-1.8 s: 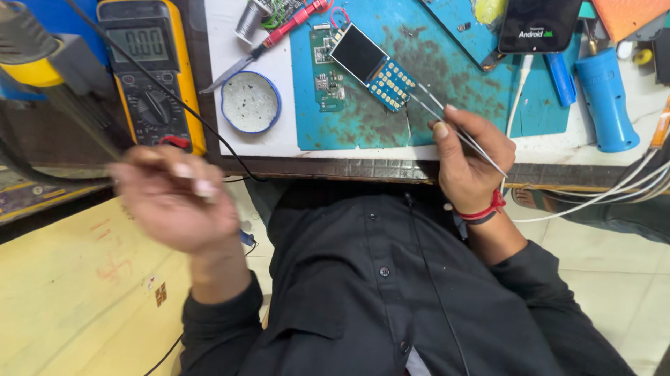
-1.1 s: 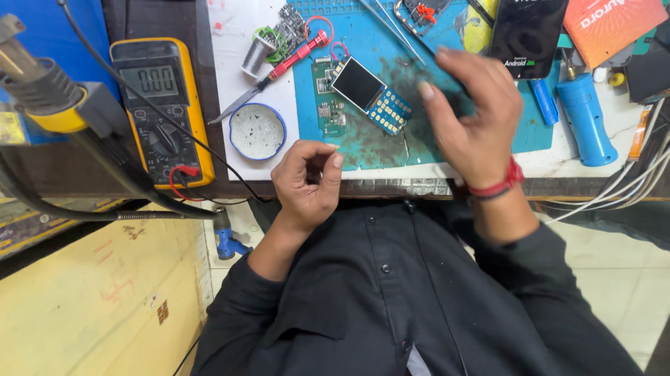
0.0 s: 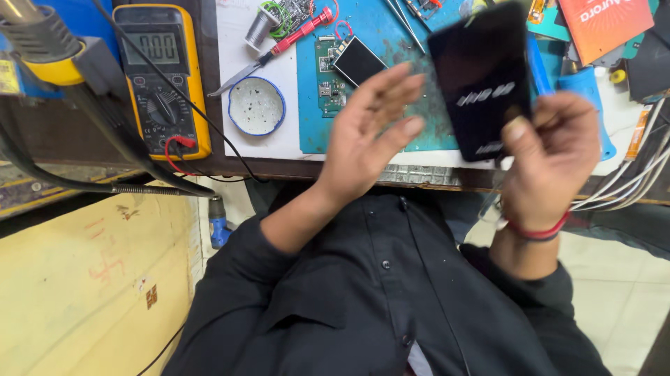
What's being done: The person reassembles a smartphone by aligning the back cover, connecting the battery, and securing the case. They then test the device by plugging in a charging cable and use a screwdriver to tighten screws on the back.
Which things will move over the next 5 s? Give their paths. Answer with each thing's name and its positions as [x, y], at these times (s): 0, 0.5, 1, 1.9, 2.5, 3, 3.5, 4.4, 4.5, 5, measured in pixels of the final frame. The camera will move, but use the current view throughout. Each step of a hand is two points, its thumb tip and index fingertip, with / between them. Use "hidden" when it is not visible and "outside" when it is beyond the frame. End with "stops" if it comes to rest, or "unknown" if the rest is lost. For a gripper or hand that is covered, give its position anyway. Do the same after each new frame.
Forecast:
black smartphone with open back: [482, 84] [419, 142] [414, 150] [428, 195] [421, 194] [422, 195] [418, 198] [415, 198] [408, 182] [412, 153]
white charging cable: [494, 188] [438, 207] [458, 197] [502, 173] [493, 173] [494, 175] [489, 179] [482, 171] [475, 180] [446, 217]
left hand: [410, 129]/[403, 83] [414, 126]/[409, 107] [391, 131]/[391, 123] [377, 191]/[394, 189] [371, 195]/[389, 193] [372, 198]/[387, 195] [374, 196]/[391, 196] [363, 185]/[381, 175] [379, 182]/[387, 162] [385, 147]/[388, 140]
right hand: [512, 122]/[544, 109] [440, 173]/[452, 151] [439, 180]/[452, 162] [475, 193]/[472, 201] [465, 193]/[464, 198] [466, 199]/[463, 203] [462, 204]/[459, 205] [458, 191]/[464, 192] [450, 187]/[469, 182] [432, 189]/[444, 178]

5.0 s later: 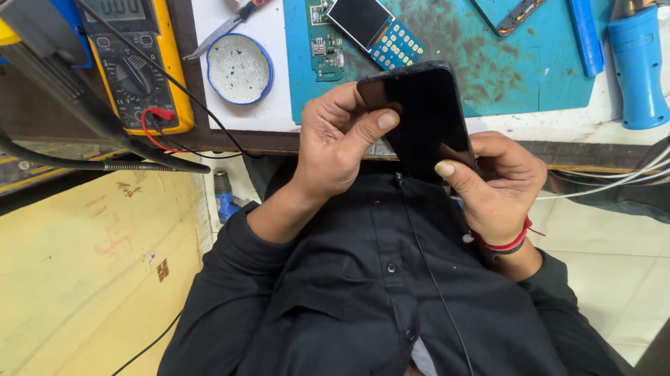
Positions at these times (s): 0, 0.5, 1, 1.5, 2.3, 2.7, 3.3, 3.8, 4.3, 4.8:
black smartphone with open back: [421, 123] [432, 103] [376, 118] [370, 81] [413, 70] [411, 67] [403, 63] [345, 103] [327, 102] [380, 149]
white charging cable: [456, 197] [448, 189] [440, 180] [414, 168] [422, 171] [422, 166] [418, 170] [414, 174] [420, 181] [445, 151]
left hand: [389, 118]/[393, 109] [443, 174]/[421, 94] [423, 159]/[382, 81] [427, 136]/[390, 82] [406, 134]/[407, 97] [403, 130]/[410, 108] [405, 131]/[399, 88] [396, 140]/[382, 61] [384, 134]/[368, 57] [394, 194]/[417, 149]
right hand: [443, 165]/[457, 152] [451, 153]/[472, 144] [410, 184]/[432, 154] [443, 155]/[459, 89] [439, 134]/[438, 121] [425, 139]/[435, 113] [436, 142]/[455, 104] [400, 177]/[409, 157] [421, 175]/[419, 169] [413, 150]/[427, 141]

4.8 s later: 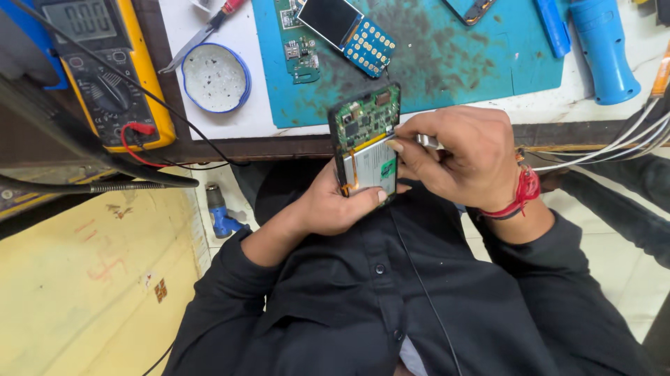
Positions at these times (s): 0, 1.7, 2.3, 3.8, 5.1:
black smartphone with open back: [366, 146] [375, 151] [384, 155] [392, 155] [382, 168]
white charging cable: [429, 141] [520, 120] [450, 85] [431, 92] [434, 104]
left hand: [384, 189]/[402, 143] [381, 198]/[415, 133] [388, 202]/[424, 144] [389, 202]/[429, 147] [376, 205]/[420, 163]
right hand: [398, 144]/[410, 133] [485, 5]/[486, 5] [417, 88]/[415, 71] [405, 93]/[404, 88] [402, 117]/[396, 113]

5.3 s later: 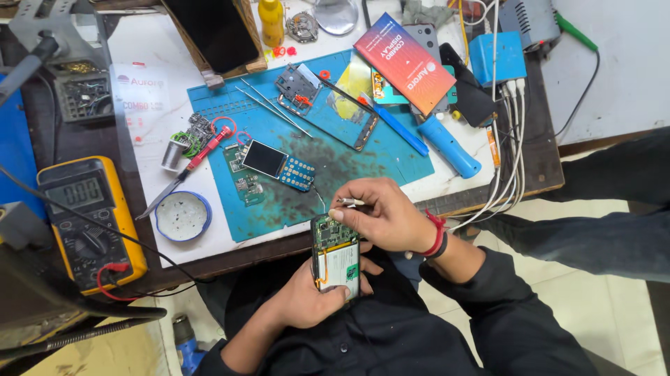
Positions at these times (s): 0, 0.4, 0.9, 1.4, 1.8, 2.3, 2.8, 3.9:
black smartphone with open back: [337, 259] [340, 256] [274, 181] [267, 192] [278, 196] [320, 213] [329, 212] [398, 132]
white charging cable: [352, 202] [362, 207] [357, 223] [345, 225] [350, 233] [361, 267] [364, 267] [405, 187]
left hand: [343, 289]/[365, 247] [342, 288]/[368, 244] [313, 191]/[297, 142] [310, 198]/[287, 153] [322, 209]/[307, 161] [357, 238]/[356, 214] [362, 236]/[363, 216] [293, 222]/[283, 205]
right hand: [337, 215]/[336, 213] [343, 209]/[341, 187] [364, 226]/[354, 216] [353, 227]/[347, 220] [353, 232]/[363, 217] [334, 190]/[328, 179] [341, 190]/[338, 186] [409, 162]/[406, 145]

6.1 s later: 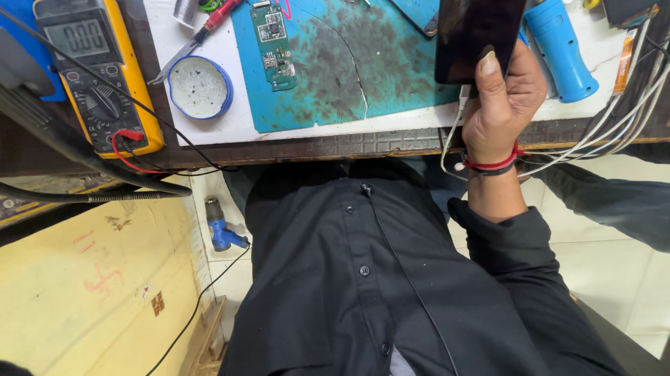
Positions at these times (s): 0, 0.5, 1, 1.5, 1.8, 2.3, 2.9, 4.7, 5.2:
black smartphone with open back: [477, 31] [479, 32] [496, 27] [355, 96] [334, 112] [355, 111] [370, 100] [356, 90] [356, 90]
white charging cable: [464, 96] [465, 96] [470, 103] [414, 158] [395, 165] [390, 182] [423, 153] [402, 148] [402, 148]
black phone housing frame: [421, 15] [421, 15] [421, 15] [421, 15] [421, 15] outside [489, 26] [482, 5] [477, 6]
grey and black motherboard cover plate: hidden hidden hidden hidden hidden hidden outside outside [377, 32]
right hand: [487, 59]/[490, 30] [490, 58]/[491, 29] [498, 71]/[502, 33] [397, 151]/[408, 114] [424, 42]/[430, 13] [496, 29]/[497, 26] [537, 9]/[511, 36] [532, 15]/outside unknown

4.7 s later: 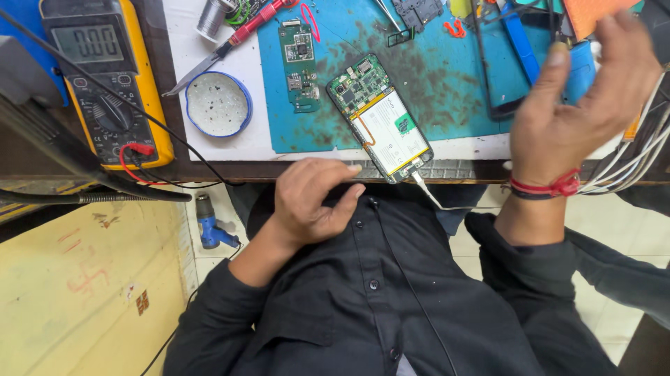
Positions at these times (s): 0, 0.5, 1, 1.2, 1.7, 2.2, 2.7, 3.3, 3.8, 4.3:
grey and black motherboard cover plate: [417, 13] [401, 57] [385, 102] [379, 120] [385, 143] [567, 73] [448, 93] [364, 89] [363, 86] [354, 90]
left hand: [360, 180]/[351, 164] [371, 198]/[367, 190] [365, 176]/[366, 153] [352, 141]/[366, 104] [360, 161]/[380, 142] [388, 191]/[387, 182] [395, 182]/[398, 183] [349, 131]/[338, 111] [371, 138]/[342, 88] [375, 143]/[343, 84]

